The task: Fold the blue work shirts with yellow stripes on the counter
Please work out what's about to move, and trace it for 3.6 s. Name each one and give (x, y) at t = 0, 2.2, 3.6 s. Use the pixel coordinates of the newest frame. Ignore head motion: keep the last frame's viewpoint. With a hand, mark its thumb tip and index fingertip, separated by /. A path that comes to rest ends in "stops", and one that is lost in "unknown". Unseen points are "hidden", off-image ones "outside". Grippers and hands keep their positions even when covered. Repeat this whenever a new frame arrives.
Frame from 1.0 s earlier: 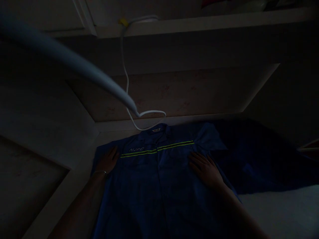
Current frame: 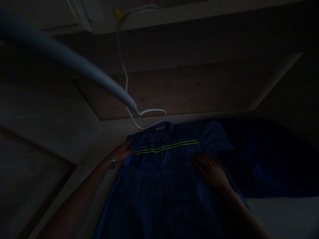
right hand: (195, 165)/(193, 156) (192, 135)/(189, 132) (170, 138)/(170, 134)

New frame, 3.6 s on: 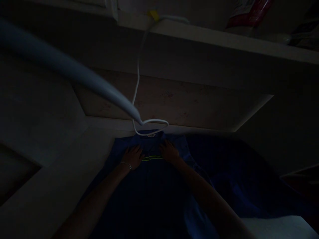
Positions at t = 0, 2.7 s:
left hand: (144, 155)/(143, 149) (85, 188)/(89, 178)
right hand: (160, 147)/(160, 143) (207, 169)/(207, 174)

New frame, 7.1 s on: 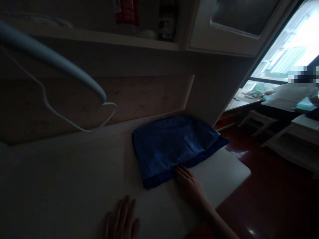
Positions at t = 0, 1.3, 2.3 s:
right hand: (177, 179)/(173, 169) (137, 210)/(137, 211) (138, 210)/(138, 212)

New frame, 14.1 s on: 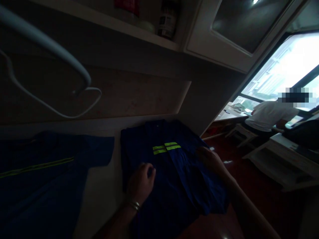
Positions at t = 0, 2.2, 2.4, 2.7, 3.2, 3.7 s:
navy work shirt with wide yellow reflective stripes: (172, 179) outside outside outside outside outside
right hand: (197, 152)/(194, 150) (62, 134)/(61, 123) (67, 145)/(68, 132) (22, 233)/(14, 225) outside outside

